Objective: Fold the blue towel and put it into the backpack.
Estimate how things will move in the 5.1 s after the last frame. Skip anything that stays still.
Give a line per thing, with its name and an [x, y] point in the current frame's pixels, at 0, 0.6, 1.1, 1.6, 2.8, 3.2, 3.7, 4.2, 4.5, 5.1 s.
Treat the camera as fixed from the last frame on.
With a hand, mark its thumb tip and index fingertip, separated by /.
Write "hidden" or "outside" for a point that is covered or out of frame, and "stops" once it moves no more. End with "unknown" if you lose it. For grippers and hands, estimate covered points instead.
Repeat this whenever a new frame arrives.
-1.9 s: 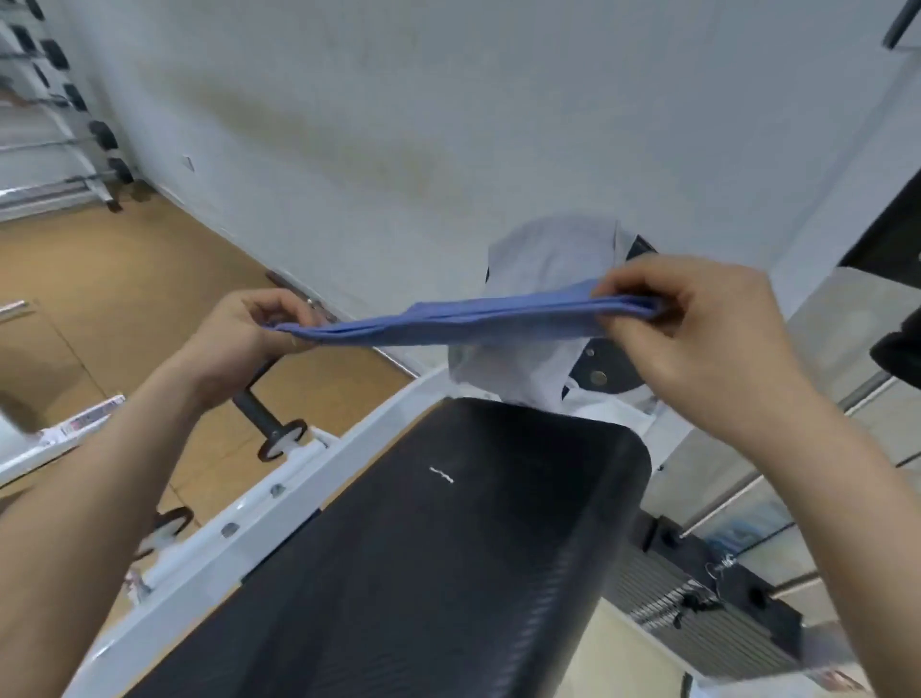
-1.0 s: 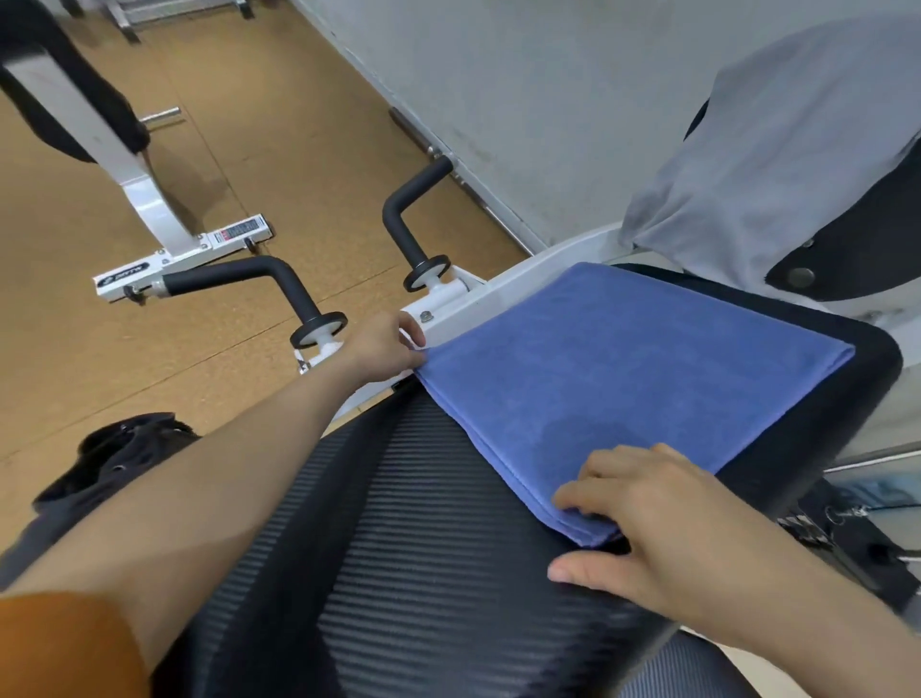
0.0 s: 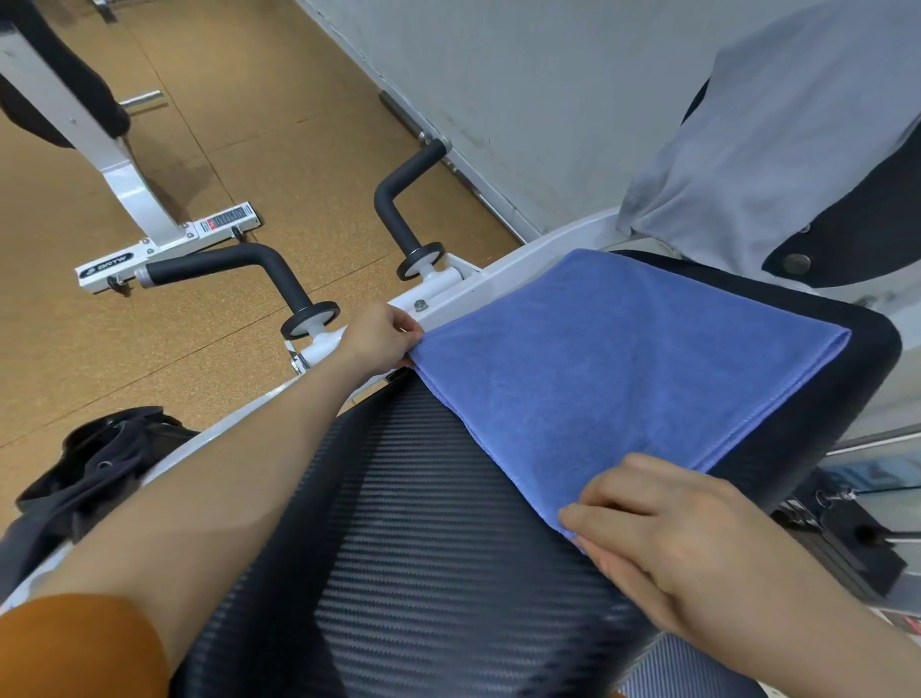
blue towel: [616, 374] [620, 368] [608, 372] [551, 401] [553, 353] [559, 352] [575, 196] [565, 336] [575, 368] [545, 362]
left hand: [413, 333]/[419, 339] [428, 352]/[427, 332] [413, 401]/[453, 385] [425, 470]/[424, 473] [473, 308]/[518, 301] [492, 316]/[503, 312] [456, 257]/[472, 232] [520, 440]/[554, 402] [492, 378]/[511, 362] [459, 395]/[439, 364]
right hand: [579, 521]/[587, 537] [593, 545]/[580, 546] [586, 509]/[582, 508] [652, 461]/[657, 477] [668, 306]/[658, 306] [656, 317]/[650, 305] [703, 207]/[677, 197] [725, 308]/[685, 310] [675, 297]/[696, 314] [577, 355]/[575, 339]

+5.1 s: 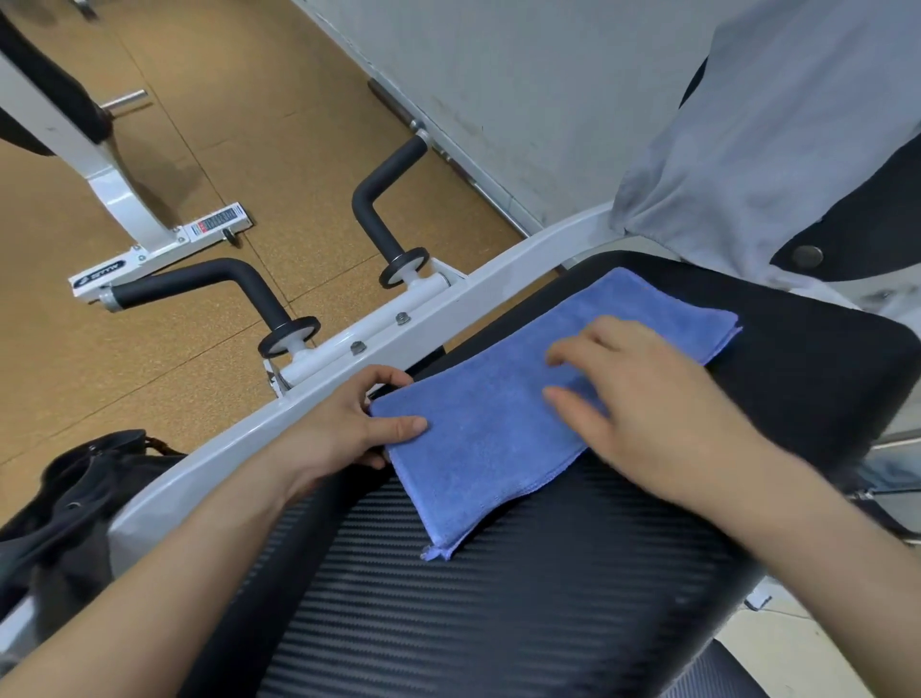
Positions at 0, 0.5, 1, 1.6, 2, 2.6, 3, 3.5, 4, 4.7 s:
blue towel: [525, 391] [552, 380] [557, 374] [480, 402] [510, 382] [510, 384] [512, 396] [536, 275] [590, 386] [593, 382]
left hand: [434, 428]/[415, 391] [405, 435]/[429, 424] [417, 448]/[434, 443] [406, 373]/[452, 363] [484, 337]/[474, 340] [483, 331]/[490, 319] [491, 335]/[489, 354] [468, 278]/[503, 235] [548, 450]/[546, 406] [556, 476]/[533, 447]
right hand: [556, 390]/[557, 367] [437, 555]/[409, 518] [454, 515]/[432, 487] [538, 368]/[501, 345] [574, 327]/[549, 307] [562, 326]/[567, 296] [550, 349]/[567, 341] [597, 262]/[573, 238] [643, 438]/[632, 405] [673, 448]/[669, 446]

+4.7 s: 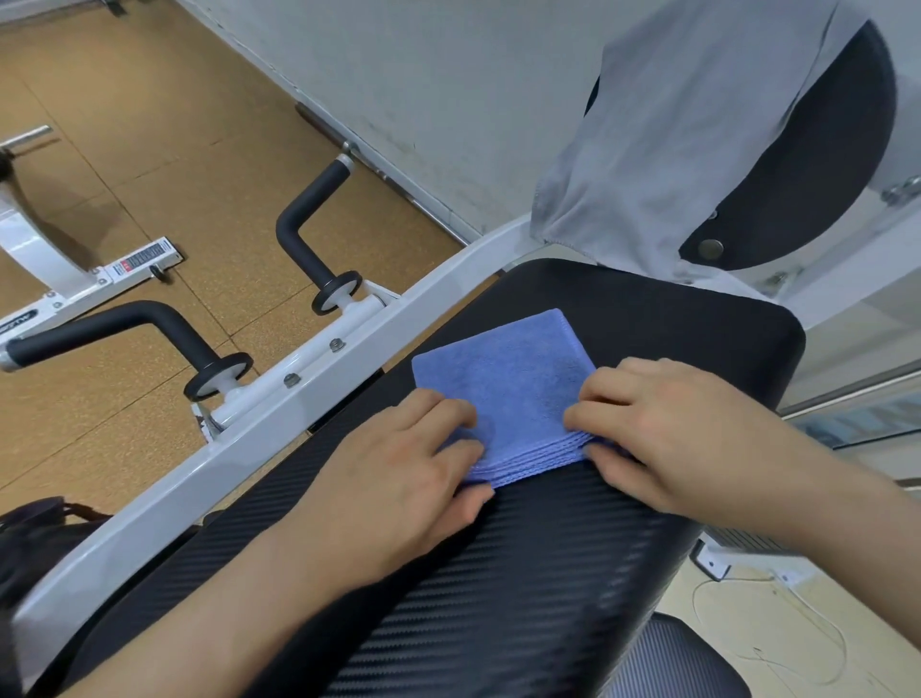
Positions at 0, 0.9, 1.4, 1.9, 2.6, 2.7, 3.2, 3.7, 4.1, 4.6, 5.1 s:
blue towel: [515, 391] [503, 391] [513, 407] [518, 401] [496, 360] [506, 340] [845, 391] outside outside hidden hidden
left hand: [487, 489]/[466, 463] [491, 488]/[487, 435] [459, 385]/[461, 400] [456, 370]/[454, 343] [452, 372]/[452, 347] [454, 348]/[454, 336] [744, 410]/[705, 401] outside outside unknown
right hand: [591, 447]/[592, 444] [560, 431]/[544, 422] [546, 366]/[534, 374] [544, 356]/[551, 319] [544, 381]/[538, 344] [547, 347]/[554, 321] [849, 415]/[785, 361] outside outside unknown

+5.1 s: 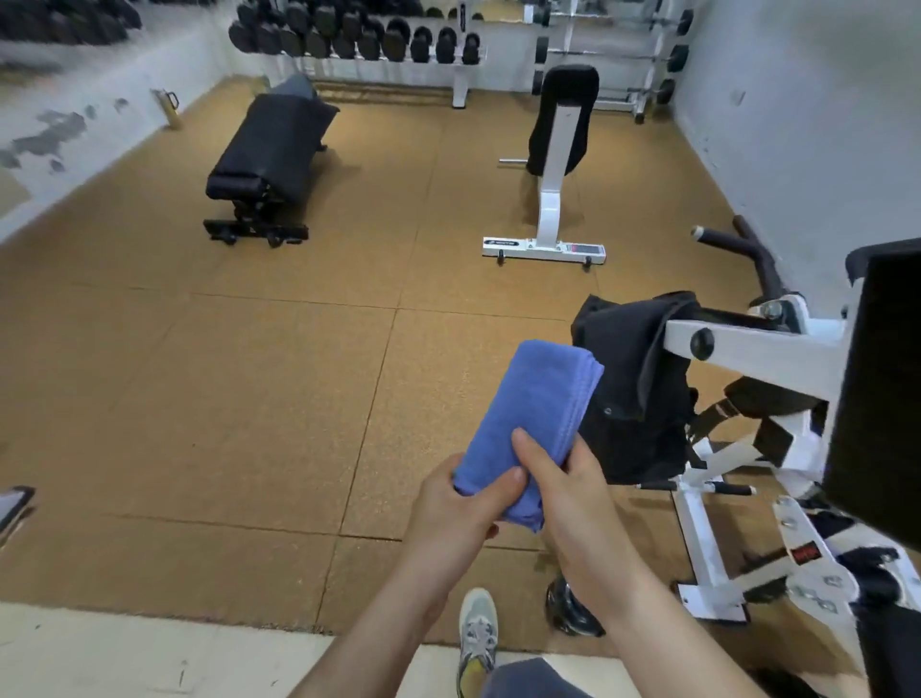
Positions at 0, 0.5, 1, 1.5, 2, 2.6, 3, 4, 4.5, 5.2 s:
blue towel: [530, 420] [556, 253] [615, 233] [674, 249] [646, 260] [670, 205] [638, 230] hidden hidden hidden
dark canvas backpack: [636, 386] [636, 386] [636, 386] [605, 372] [583, 363] [627, 242] [627, 242] [688, 254] [676, 308] [682, 323]
left hand: [522, 472]/[510, 474] [567, 204]/[547, 218] [621, 210]/[625, 210] [617, 279]/[620, 279] [625, 293]/[618, 292] [692, 162]/[695, 179] [693, 156]/[690, 174] [703, 191]/[733, 187] [707, 298]/[716, 311] [652, 305]/[640, 321]
right hand: [513, 433]/[513, 424] [554, 256]/[558, 234] [622, 216]/[644, 201] [674, 254]/[680, 253] [668, 266]/[667, 255] [681, 203]/[683, 213] [640, 230]/[652, 223] [830, 209]/[816, 205] [733, 275]/[786, 266] [796, 286]/[839, 258]

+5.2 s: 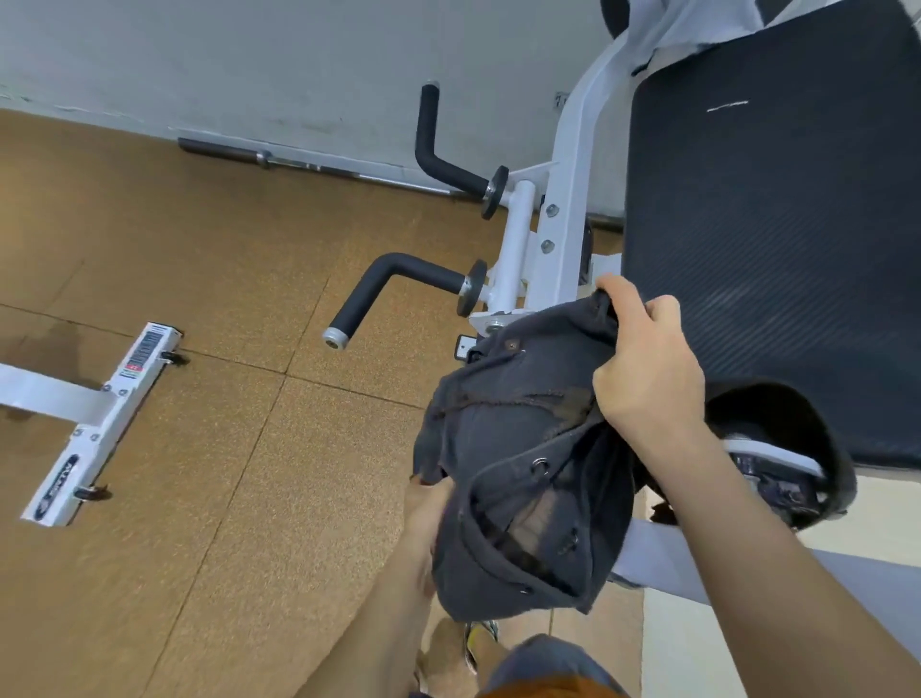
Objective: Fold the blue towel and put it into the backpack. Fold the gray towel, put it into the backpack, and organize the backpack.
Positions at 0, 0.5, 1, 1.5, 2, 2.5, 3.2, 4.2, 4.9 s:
dark canvas backpack: [525, 461] [510, 338] [463, 351] [455, 343] [443, 358] [428, 322] stops
left hand: [454, 466]/[456, 476] [484, 275]/[471, 197] [512, 471]/[516, 411] [509, 404]/[517, 366] [502, 436]/[525, 436] [665, 673]/[729, 695] unknown
right hand: [625, 358]/[603, 277] [762, 311]/[783, 223] [607, 338]/[596, 266] [603, 343]/[612, 259] [593, 364]/[600, 299] outside/[881, 526] unknown

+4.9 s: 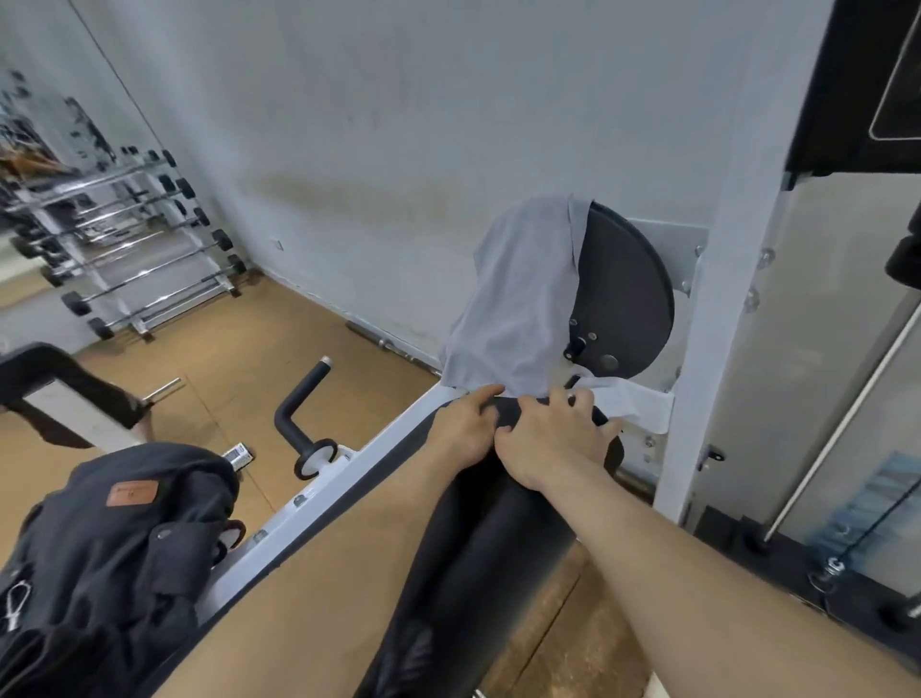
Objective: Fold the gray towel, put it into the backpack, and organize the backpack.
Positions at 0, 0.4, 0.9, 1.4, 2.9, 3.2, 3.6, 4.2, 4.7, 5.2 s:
gray towel: [518, 295] [521, 290] [494, 303] [447, 457] outside outside [586, 623] [384, 416] [429, 553] [414, 579]
left hand: [490, 409]/[501, 388] [492, 384]/[495, 362] [405, 379]/[405, 391] [343, 487]/[366, 476] unknown
right hand: [511, 420]/[522, 401] [515, 411]/[534, 381] [481, 393]/[459, 366] [351, 463]/[371, 411] unknown

